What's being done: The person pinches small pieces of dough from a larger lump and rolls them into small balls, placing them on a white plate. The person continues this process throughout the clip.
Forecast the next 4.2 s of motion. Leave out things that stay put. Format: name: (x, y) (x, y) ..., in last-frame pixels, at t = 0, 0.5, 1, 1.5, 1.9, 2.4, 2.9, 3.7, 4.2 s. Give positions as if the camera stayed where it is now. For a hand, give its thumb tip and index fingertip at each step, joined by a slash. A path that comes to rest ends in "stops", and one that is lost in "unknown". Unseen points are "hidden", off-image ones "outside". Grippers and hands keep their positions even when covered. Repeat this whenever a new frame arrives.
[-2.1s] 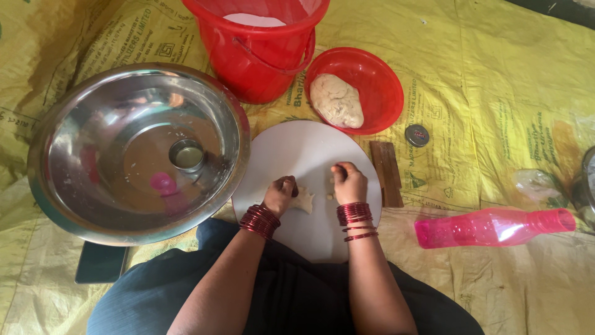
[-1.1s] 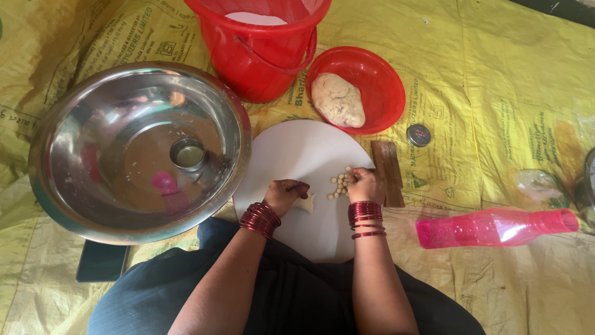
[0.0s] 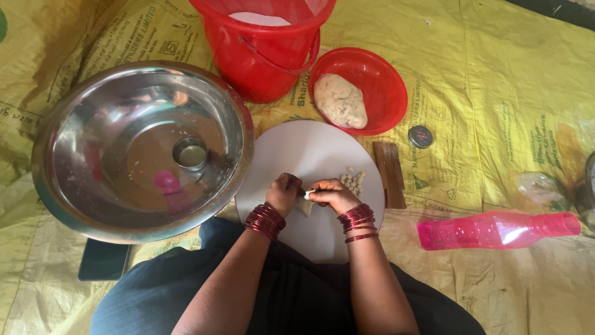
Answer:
tiny dough ball: (308, 195) (305, 179) (307, 182) (307, 181) (307, 181) (302, 179) (301, 176) (305, 182) (306, 183)
left hand: (298, 181)/(297, 184) (300, 185)/(300, 181) (300, 178)/(303, 181) (304, 187)/(302, 183) (298, 186)/(301, 181) (296, 184)/(297, 178) (297, 181)/(301, 179) (303, 182)/(308, 189) (304, 184)/(306, 190)
right hand: (312, 195)/(308, 193) (316, 186)/(307, 178) (309, 181)/(309, 180) (312, 174)/(308, 181) (309, 183)/(308, 177) (307, 181)/(305, 178) (307, 179)/(309, 178) (308, 187)/(309, 165) (305, 189)/(306, 158)

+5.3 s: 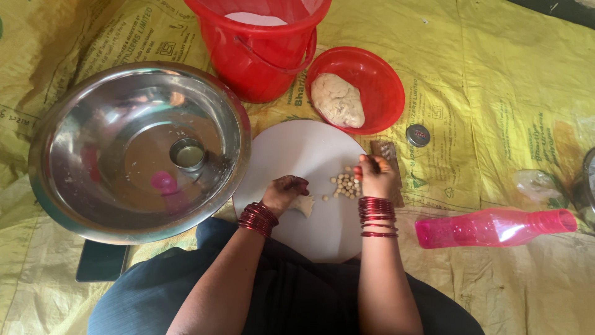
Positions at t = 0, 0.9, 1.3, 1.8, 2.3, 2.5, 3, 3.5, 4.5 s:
tiny dough ball: hidden hidden hidden (313, 179) (306, 185) (302, 183) (304, 188) (306, 183) (302, 179)
right hand: (362, 157)/(362, 158) (307, 202)/(309, 194) (307, 196)/(306, 193) (314, 181)/(315, 179) (313, 188)/(305, 184) (313, 186)/(304, 183) (309, 182)/(308, 181) (311, 186)/(309, 179) (306, 181)/(305, 179)

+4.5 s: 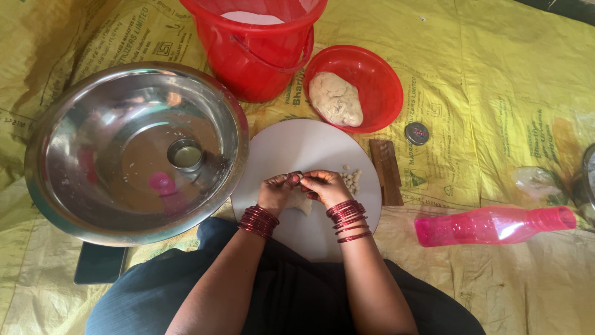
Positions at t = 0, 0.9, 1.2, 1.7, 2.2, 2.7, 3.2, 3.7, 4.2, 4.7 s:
tiny dough ball: (300, 178) (301, 179) (299, 178) (302, 178) (303, 179) (329, 175) (346, 169) hidden hidden hidden
left hand: (297, 179)/(299, 177) (295, 177)/(300, 182) (293, 174)/(298, 181) (295, 176)/(299, 182) (295, 179)/(298, 181) (294, 181)/(297, 183) (301, 196)/(302, 190) (293, 190)/(293, 187) (304, 197)/(307, 189) (302, 199)/(306, 192)
right hand: (305, 179)/(303, 178) (299, 184)/(304, 156) (300, 181)/(304, 150) (303, 183)/(307, 148) (302, 180)/(308, 158) (329, 175)/(337, 172) (348, 173)/(351, 171) (301, 202)/(303, 191) (309, 196)/(313, 193) (311, 204)/(313, 206)

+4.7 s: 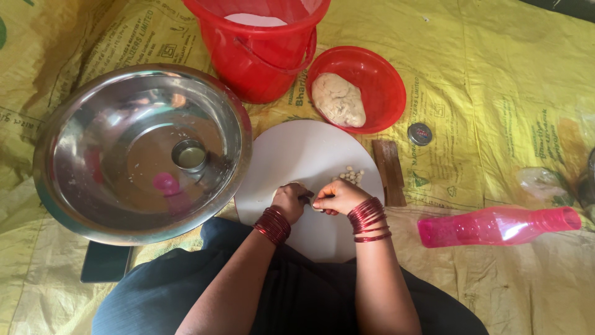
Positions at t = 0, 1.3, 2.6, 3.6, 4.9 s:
tiny dough ball: (315, 207) (308, 186) (303, 176) stops
left hand: (306, 199)/(310, 193) (306, 192)/(306, 185) (298, 174)/(303, 181) (295, 175)/(301, 179) (297, 181)/(299, 181)
right hand: (315, 204)/(316, 206) (312, 189)/(311, 183) (302, 181)/(303, 175) (300, 185)/(301, 171) (304, 184)/(304, 177)

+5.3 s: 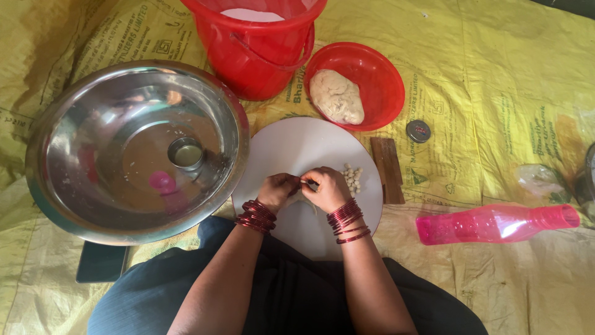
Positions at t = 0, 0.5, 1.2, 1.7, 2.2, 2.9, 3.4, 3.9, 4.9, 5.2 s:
tiny dough ball: hidden (324, 195) (322, 195) (334, 176) (349, 155) stops
tiny dough ball: hidden hidden hidden hidden hidden (315, 177) (310, 181) (306, 180) stops
left hand: (297, 180)/(300, 183) (299, 181)/(300, 183) (303, 187)/(304, 183) (305, 190)/(305, 182) (307, 197)/(310, 190) (309, 192)/(309, 184) (302, 184)/(304, 180) (305, 184)/(304, 182) (302, 182)/(304, 177) (301, 181)/(300, 177)
right hand: (303, 184)/(304, 178) (367, 161)/(368, 164) (321, 199)/(320, 190) (324, 179)/(327, 176) (313, 192)/(316, 189) (322, 182)/(316, 173) (315, 181)/(313, 179) (309, 182)/(306, 181) (309, 181)/(308, 177) (308, 176)/(305, 175)

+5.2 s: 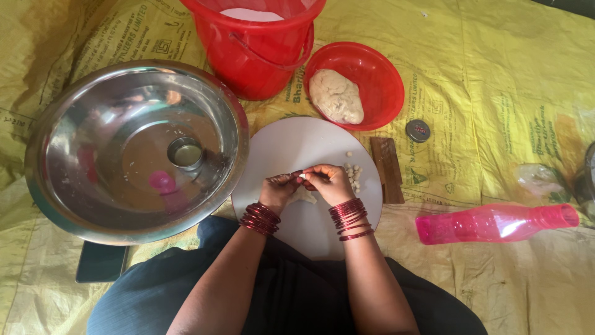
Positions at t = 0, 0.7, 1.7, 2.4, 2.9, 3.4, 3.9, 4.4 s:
tiny dough ball: (302, 176) (301, 175) (303, 176) (302, 175) (302, 178) (304, 178) (354, 168) hidden
right hand: (307, 175)/(305, 173) (303, 179)/(298, 170) (302, 179)/(301, 170) (302, 182)/(300, 171) (302, 182)/(303, 174) (304, 183)/(307, 178) (357, 171)/(357, 168) (305, 200)/(313, 194)

